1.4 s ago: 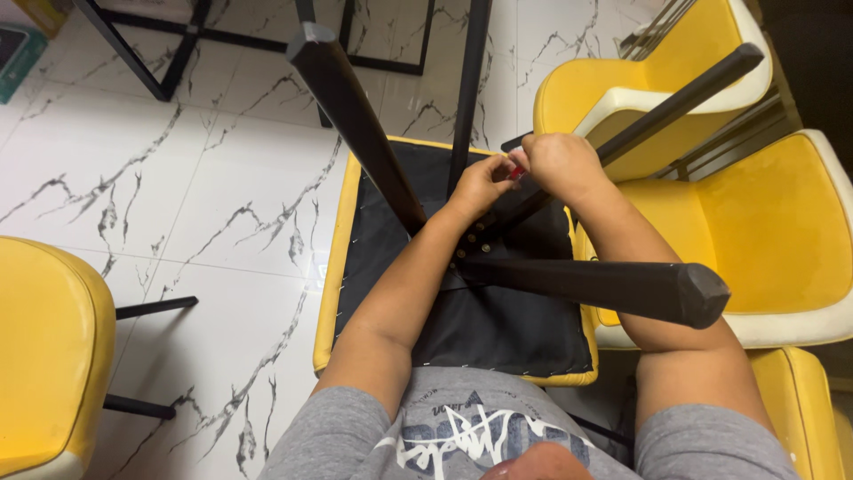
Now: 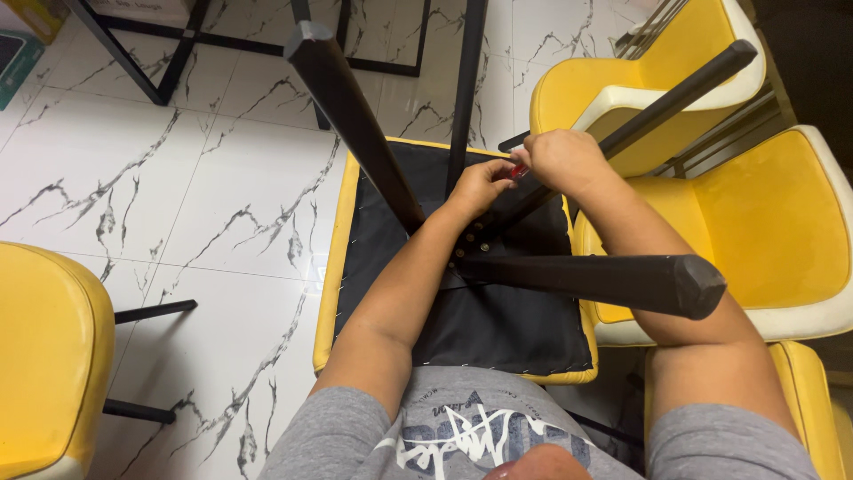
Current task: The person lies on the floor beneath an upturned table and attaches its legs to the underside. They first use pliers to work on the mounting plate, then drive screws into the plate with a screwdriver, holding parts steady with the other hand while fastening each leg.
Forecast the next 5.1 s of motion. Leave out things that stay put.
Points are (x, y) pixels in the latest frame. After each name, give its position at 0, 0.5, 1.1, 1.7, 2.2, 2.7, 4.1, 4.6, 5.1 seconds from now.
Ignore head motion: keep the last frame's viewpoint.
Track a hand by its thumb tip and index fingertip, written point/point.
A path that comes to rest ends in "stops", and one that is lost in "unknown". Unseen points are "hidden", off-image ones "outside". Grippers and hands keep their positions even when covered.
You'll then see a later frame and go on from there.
right hand: (520, 155)/(537, 156) (510, 152)/(531, 153) (515, 151)/(534, 150) (521, 152)/(533, 150) (521, 162)/(533, 153) (513, 165)/(519, 152) (512, 168)/(511, 158) (510, 164)/(523, 160) (509, 166)/(516, 154)

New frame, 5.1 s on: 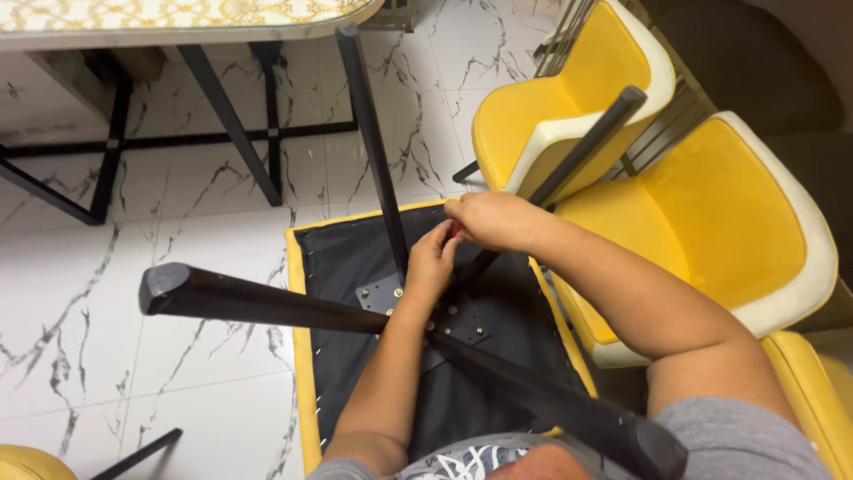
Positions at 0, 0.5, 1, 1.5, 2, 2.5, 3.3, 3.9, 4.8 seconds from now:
red-handled screwdriver: (457, 228) (457, 233) (449, 236) (450, 236) (522, 280) (526, 296) (526, 300) (522, 290) (501, 289)
left hand: (458, 238)/(454, 220) (459, 240)/(454, 221) (450, 242)/(446, 234) (452, 244)/(449, 230) (509, 298)/(508, 282) (471, 318)/(488, 300) (492, 322)/(497, 317) (488, 313)/(493, 310) (487, 312)/(491, 305)
right hand: (457, 231)/(462, 216) (450, 234)/(469, 220) (452, 239)/(455, 229) (445, 243)/(456, 229) (515, 303)/(519, 282) (516, 311)/(525, 290) (517, 323)/(523, 302) (511, 307)/(519, 291) (492, 308)/(507, 293)

